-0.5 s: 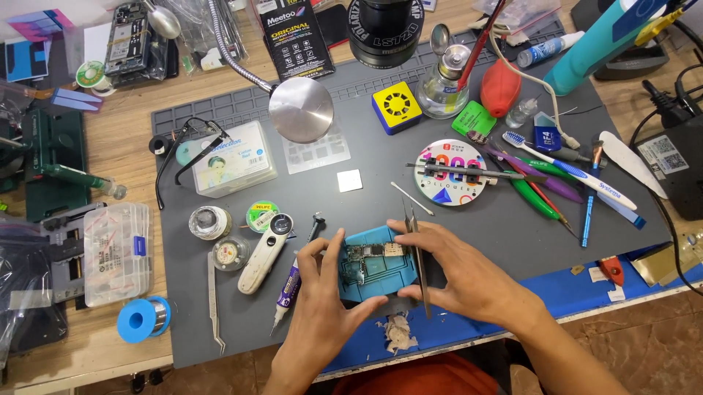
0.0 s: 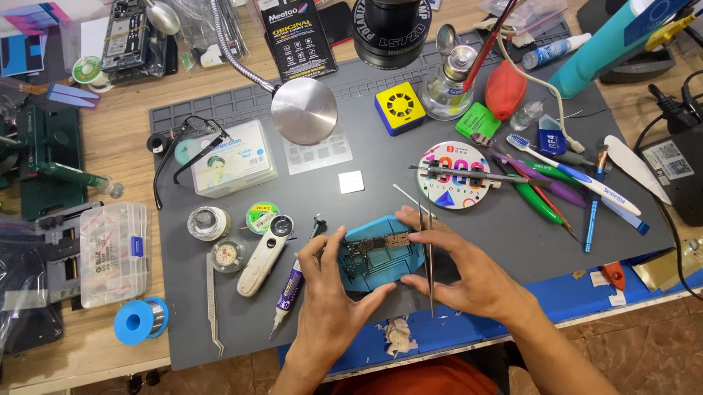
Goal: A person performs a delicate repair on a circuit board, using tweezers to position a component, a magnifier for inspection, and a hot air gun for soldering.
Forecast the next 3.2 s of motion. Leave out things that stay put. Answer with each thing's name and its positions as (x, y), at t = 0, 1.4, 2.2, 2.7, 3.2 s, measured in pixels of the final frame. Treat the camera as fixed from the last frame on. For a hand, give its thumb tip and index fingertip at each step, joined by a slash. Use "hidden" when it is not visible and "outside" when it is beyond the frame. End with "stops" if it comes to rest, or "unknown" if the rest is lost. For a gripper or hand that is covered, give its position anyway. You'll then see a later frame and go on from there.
right hand: (407, 285)/(408, 240) (405, 274)/(403, 231) (405, 271)/(403, 230) (403, 271)/(400, 228) (405, 268)/(399, 223)

